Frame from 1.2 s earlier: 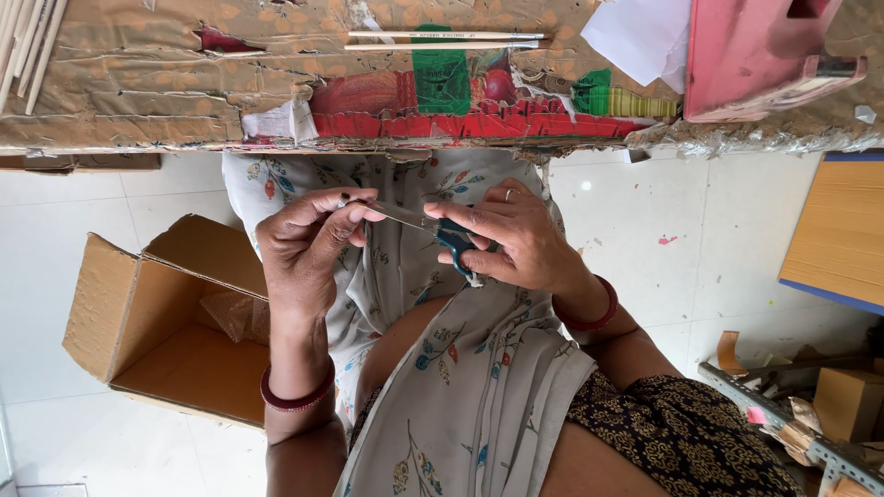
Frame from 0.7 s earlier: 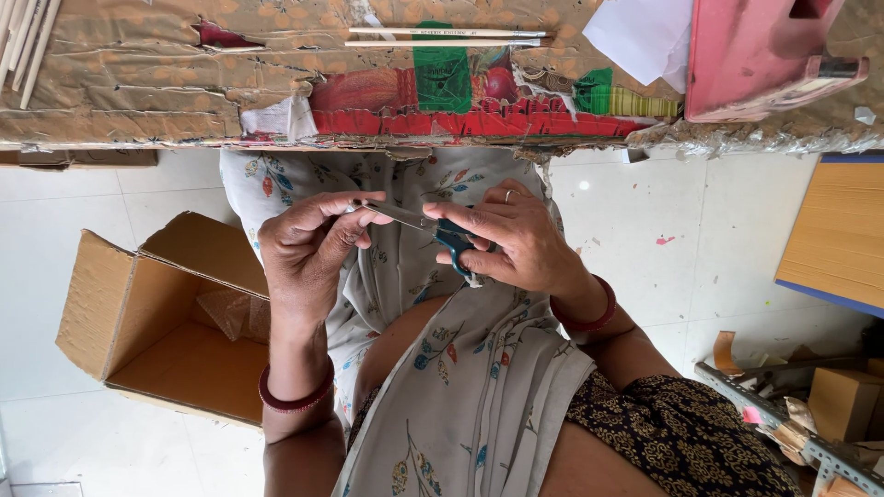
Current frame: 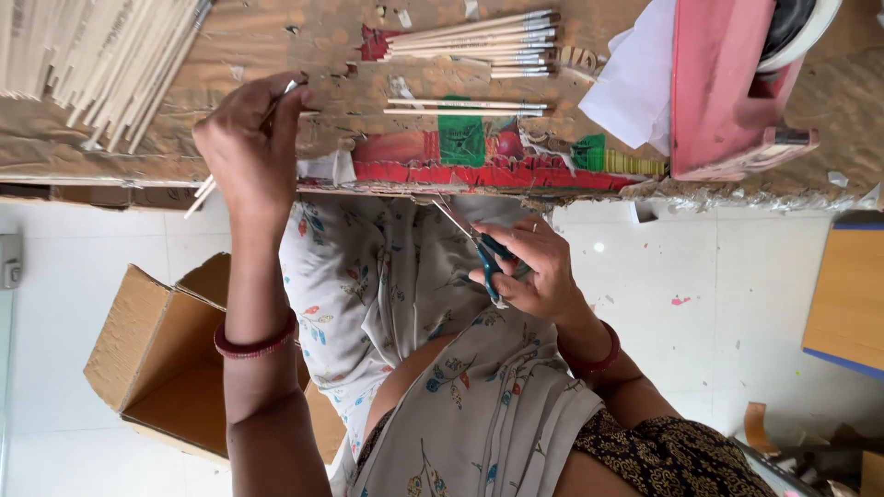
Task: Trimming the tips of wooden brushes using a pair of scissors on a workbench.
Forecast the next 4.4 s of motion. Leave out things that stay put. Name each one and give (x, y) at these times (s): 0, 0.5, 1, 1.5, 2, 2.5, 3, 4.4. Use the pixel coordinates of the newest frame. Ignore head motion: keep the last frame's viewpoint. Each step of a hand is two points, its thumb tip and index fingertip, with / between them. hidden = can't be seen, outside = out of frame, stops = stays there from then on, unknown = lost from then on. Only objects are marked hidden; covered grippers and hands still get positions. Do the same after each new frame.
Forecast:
teal-handled scissors: (478, 244) (472, 249) (460, 255) (452, 255) (450, 259) (455, 266) (450, 264) (500, 268)
wooden paintbrush: (246, 144) (217, 132) stops
wooden paintbrush: (249, 141) (334, 164) (362, 234) (384, 228) (387, 234) (371, 233) (382, 240) (220, 89)
left hand: (296, 90)/(297, 80) (326, 165)/(337, 141) (364, 219)/(379, 203) (382, 232)/(389, 214) (392, 239)/(398, 223) (378, 236)/(386, 217) (394, 247)/(394, 232) (509, 128)/(519, 102)
right hand: (483, 275)/(480, 226) (483, 278)/(474, 231) (475, 280)/(458, 235) (461, 282)/(448, 235) (462, 285)/(447, 237) (461, 290)/(449, 241) (460, 286)/(443, 239) (489, 294)/(501, 245)

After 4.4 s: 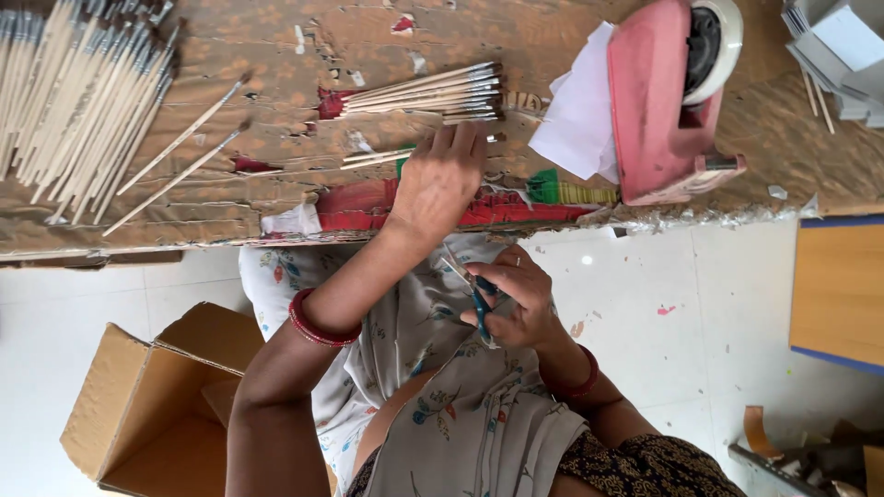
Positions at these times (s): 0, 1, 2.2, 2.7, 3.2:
teal-handled scissors: (472, 287) (444, 284) (429, 288) (430, 290) (448, 278)
pair of wooden paintbrushes: (418, 150) (331, 277) (356, 273) (355, 276) (210, 193)
left hand: (466, 157)/(471, 133) (327, 250)/(334, 233) (365, 273)/(369, 257) (371, 275)/(372, 261) (269, 156)/(269, 144)
right hand: (465, 314)/(471, 265) (453, 310)/(443, 267) (439, 312)/(422, 264) (439, 310)/(425, 265) (450, 310)/(447, 263)

